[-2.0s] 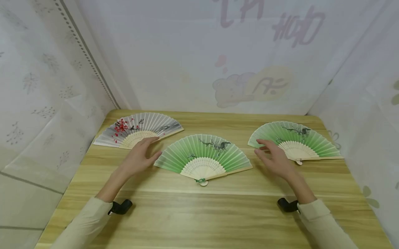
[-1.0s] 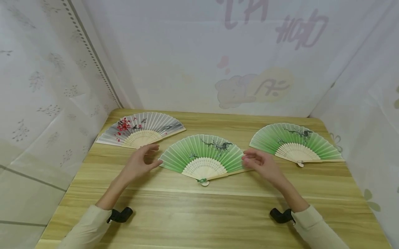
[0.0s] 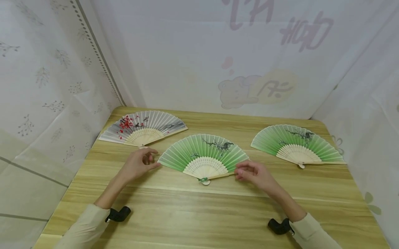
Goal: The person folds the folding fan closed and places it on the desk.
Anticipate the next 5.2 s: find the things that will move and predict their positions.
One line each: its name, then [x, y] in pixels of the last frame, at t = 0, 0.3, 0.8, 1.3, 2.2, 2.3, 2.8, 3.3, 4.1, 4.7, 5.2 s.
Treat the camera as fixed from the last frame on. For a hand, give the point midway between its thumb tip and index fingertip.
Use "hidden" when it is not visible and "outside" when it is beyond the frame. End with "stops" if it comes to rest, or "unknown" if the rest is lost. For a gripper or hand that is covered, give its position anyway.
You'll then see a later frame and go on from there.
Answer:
right hand: [233, 171] [232, 175] [226, 182] [225, 183] [221, 180] [221, 180] [220, 179] [218, 178] stops

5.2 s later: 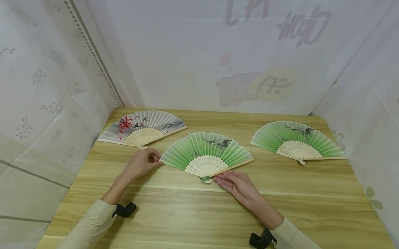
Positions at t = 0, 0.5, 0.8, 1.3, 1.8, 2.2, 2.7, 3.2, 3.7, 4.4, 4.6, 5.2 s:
green folding fan with tassel: [206, 155] [207, 155] [207, 155] [207, 154] [207, 153] [208, 151] [213, 145] [218, 139] [221, 135] stops
left hand: [155, 162] [155, 161] [154, 162] [156, 162] [156, 162] [156, 159] [159, 152] [164, 145] [166, 140] [168, 137] [169, 135] [172, 134]
right hand: [218, 175] [217, 174] [217, 174] [217, 174] [216, 172] [218, 172] [222, 169] [229, 164] [234, 160] [236, 156] stops

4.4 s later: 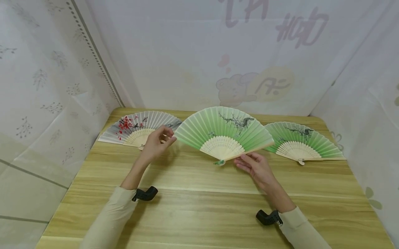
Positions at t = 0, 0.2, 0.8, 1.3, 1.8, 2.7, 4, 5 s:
green folding fan with tassel: [223, 133] [222, 133] [224, 134] [223, 135] [221, 137] [221, 139] [220, 141] [219, 146]
left hand: [169, 137] [169, 135] [172, 135] [174, 133] [177, 131] [183, 130] [191, 126] [197, 128]
right hand: [236, 156] [235, 156] [235, 155] [235, 155] [231, 155] [230, 155] [226, 156] [222, 160]

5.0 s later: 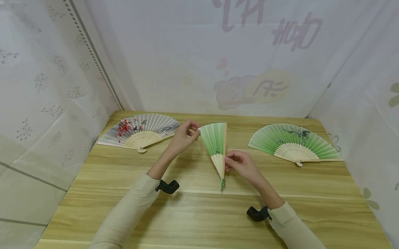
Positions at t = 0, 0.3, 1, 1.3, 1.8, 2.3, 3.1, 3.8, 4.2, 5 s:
left hand: [195, 130] [195, 130] [195, 128] [194, 127] [196, 132] [198, 137] [204, 141] [203, 142] [206, 142] [205, 147]
right hand: [220, 161] [218, 161] [216, 162] [214, 163] [215, 164] [214, 165] [212, 165] [211, 166] stops

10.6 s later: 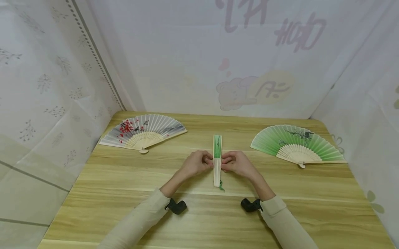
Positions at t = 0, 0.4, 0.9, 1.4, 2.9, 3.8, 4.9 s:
left hand: [208, 164] [206, 162] [198, 160] [188, 156] [154, 151] [122, 150] [97, 142]
right hand: [217, 164] [219, 163] [218, 157] [213, 154] [183, 150] [175, 154] [169, 155]

